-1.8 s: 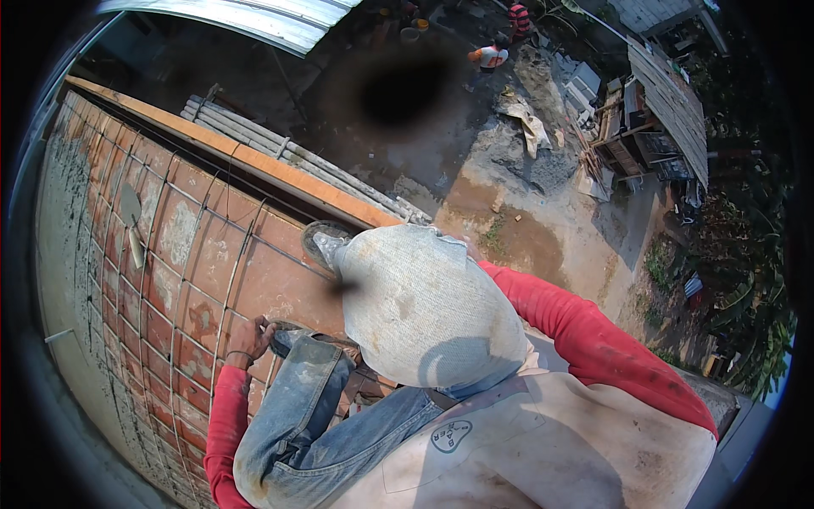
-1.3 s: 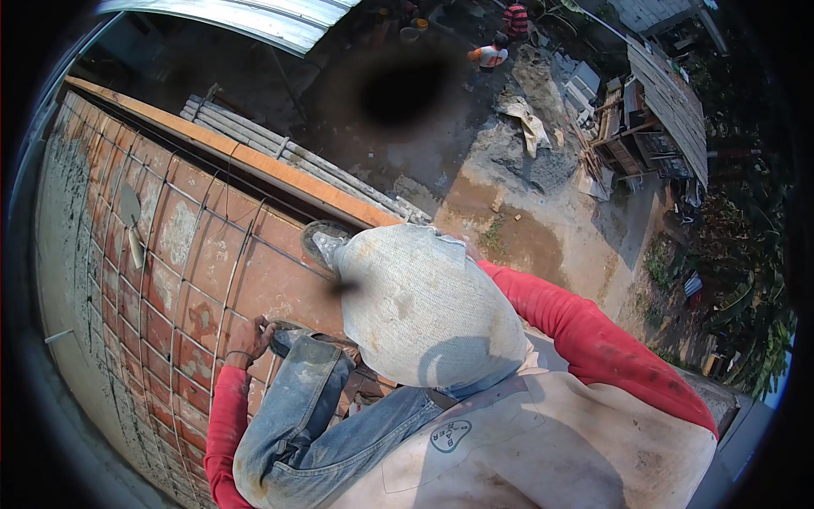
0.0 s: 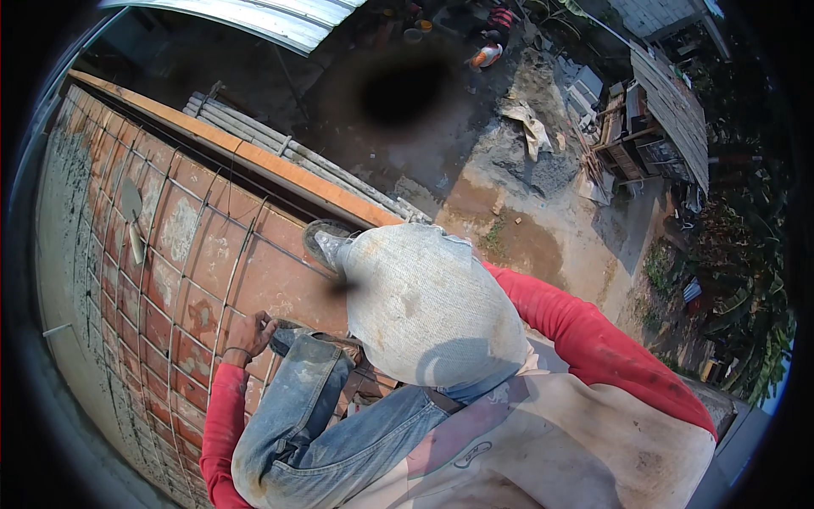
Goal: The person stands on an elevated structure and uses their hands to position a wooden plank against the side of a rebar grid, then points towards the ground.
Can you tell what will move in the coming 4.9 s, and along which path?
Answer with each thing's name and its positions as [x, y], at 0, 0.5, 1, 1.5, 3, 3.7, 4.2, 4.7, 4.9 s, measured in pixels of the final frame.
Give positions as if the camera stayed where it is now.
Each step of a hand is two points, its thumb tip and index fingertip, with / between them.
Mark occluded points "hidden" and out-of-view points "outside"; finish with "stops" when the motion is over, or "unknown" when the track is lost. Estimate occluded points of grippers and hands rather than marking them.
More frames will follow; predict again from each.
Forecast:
left hand: [275, 323]/[266, 324] outside/[389, 495] outside outside outside outside outside outside unknown
right hand: [429, 257]/[431, 234] [444, 252]/[448, 231] [444, 252]/[449, 229] [418, 238]/[427, 213] [302, 150]/[310, 134] [284, 131]/[293, 119] [240, 110]/[250, 101] [235, 110]/[247, 96] [236, 102]/[249, 90]

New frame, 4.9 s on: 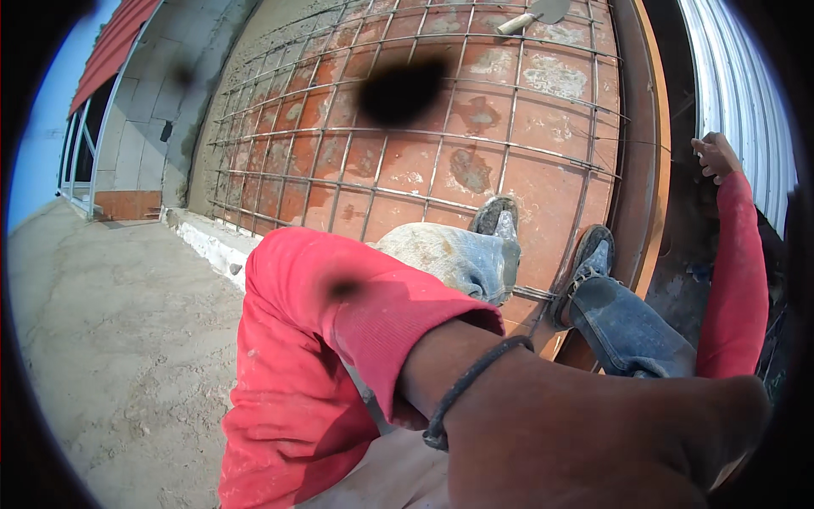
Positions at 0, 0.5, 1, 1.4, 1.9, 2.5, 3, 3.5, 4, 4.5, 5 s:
right hand: [690, 137]/[699, 146] [692, 147]/[698, 160] [680, 137]/[681, 130] [678, 120]/[677, 116] [678, 122]/[682, 117] [689, 107]/[685, 108] [682, 121]/[689, 124] [670, 111]/[699, 116] [665, 102]/[710, 105] [671, 91]/[712, 68] [675, 100]/[708, 68]

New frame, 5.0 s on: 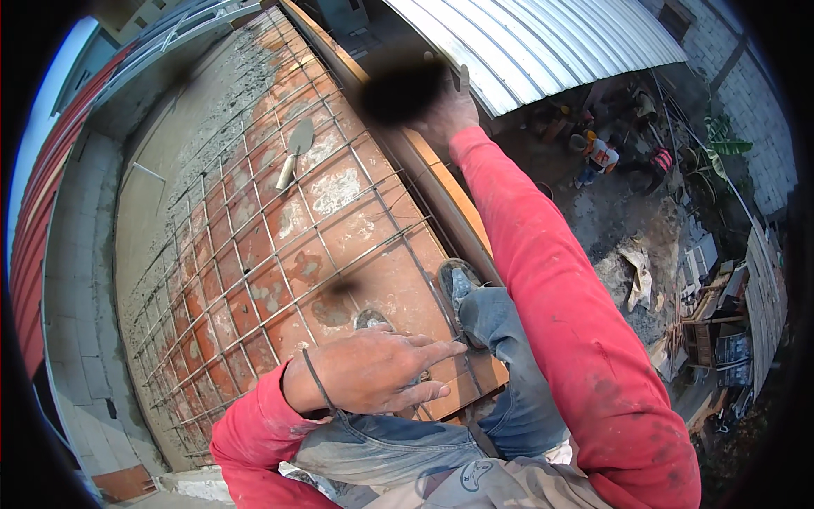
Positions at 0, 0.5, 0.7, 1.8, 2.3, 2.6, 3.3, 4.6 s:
right hand: [409, 123]/[410, 71] [449, 100]/[448, 94] [449, 97]/[447, 88] [450, 113]/[454, 107] [457, 119]/[455, 112] [456, 129]/[459, 126] [461, 127]/[460, 119] [466, 131]/[466, 126]

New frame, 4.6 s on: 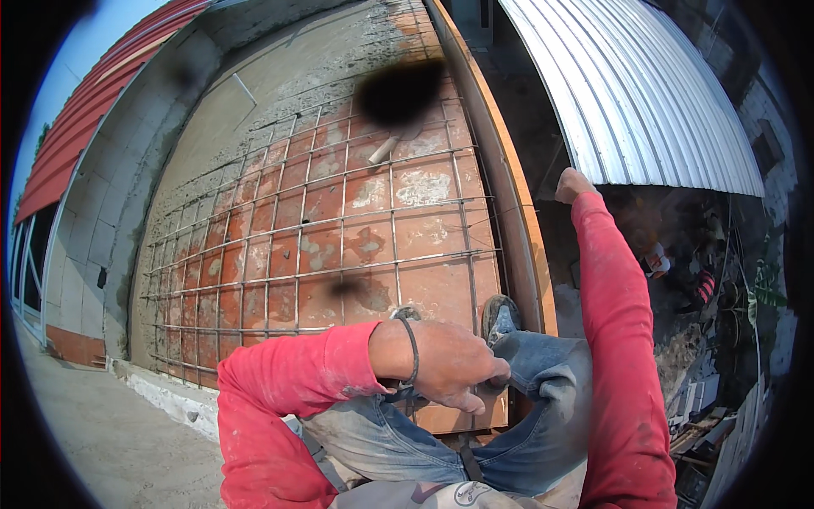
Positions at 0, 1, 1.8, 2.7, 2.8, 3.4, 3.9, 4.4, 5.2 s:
right hand: [565, 187]/[566, 184] [558, 182]/[565, 182] [554, 187]/[561, 194] [559, 190]/[560, 187] [560, 187]/[564, 184] [564, 182]/[564, 180] [565, 180]/[568, 175] [560, 171]/[567, 173] [558, 167]/[566, 171]

